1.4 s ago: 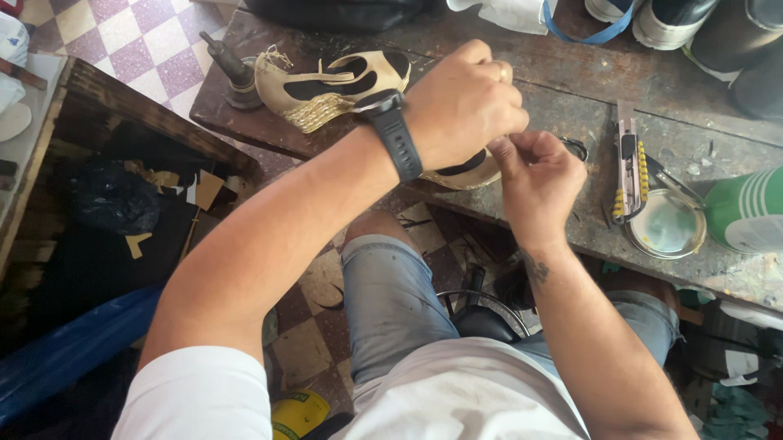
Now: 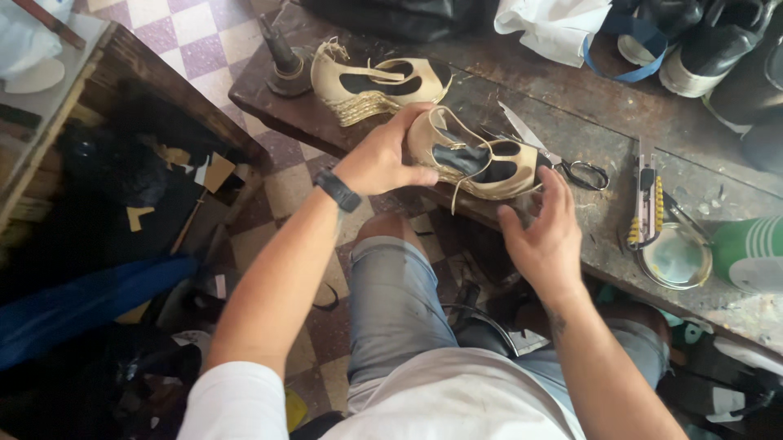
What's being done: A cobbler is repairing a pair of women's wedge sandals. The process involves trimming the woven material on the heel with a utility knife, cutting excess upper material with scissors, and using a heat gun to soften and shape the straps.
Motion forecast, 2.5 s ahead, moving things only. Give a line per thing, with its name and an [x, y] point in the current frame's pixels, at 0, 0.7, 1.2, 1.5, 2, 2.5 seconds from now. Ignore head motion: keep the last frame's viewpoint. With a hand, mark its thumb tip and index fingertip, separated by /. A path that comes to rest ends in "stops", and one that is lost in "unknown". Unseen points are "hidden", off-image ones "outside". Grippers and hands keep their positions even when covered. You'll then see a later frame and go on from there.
beige wedge sandal with trimmed heel: [471, 156] [452, 93] stops
beige wedge sandal with frayed heel: [377, 83] [377, 83] [346, 116] [347, 126] [345, 133] [351, 133]
left hand: [437, 180]/[435, 105] [395, 124]/[371, 79] [323, 125]/[312, 70] [318, 134]/[308, 82] [282, 108]/[323, 66] [299, 103]/[318, 55]
right hand: [506, 210]/[547, 169] [439, 124]/[456, 82] [395, 78]/[389, 75] [379, 129]/[388, 117] [376, 114]/[373, 84] [414, 79]/[412, 82]

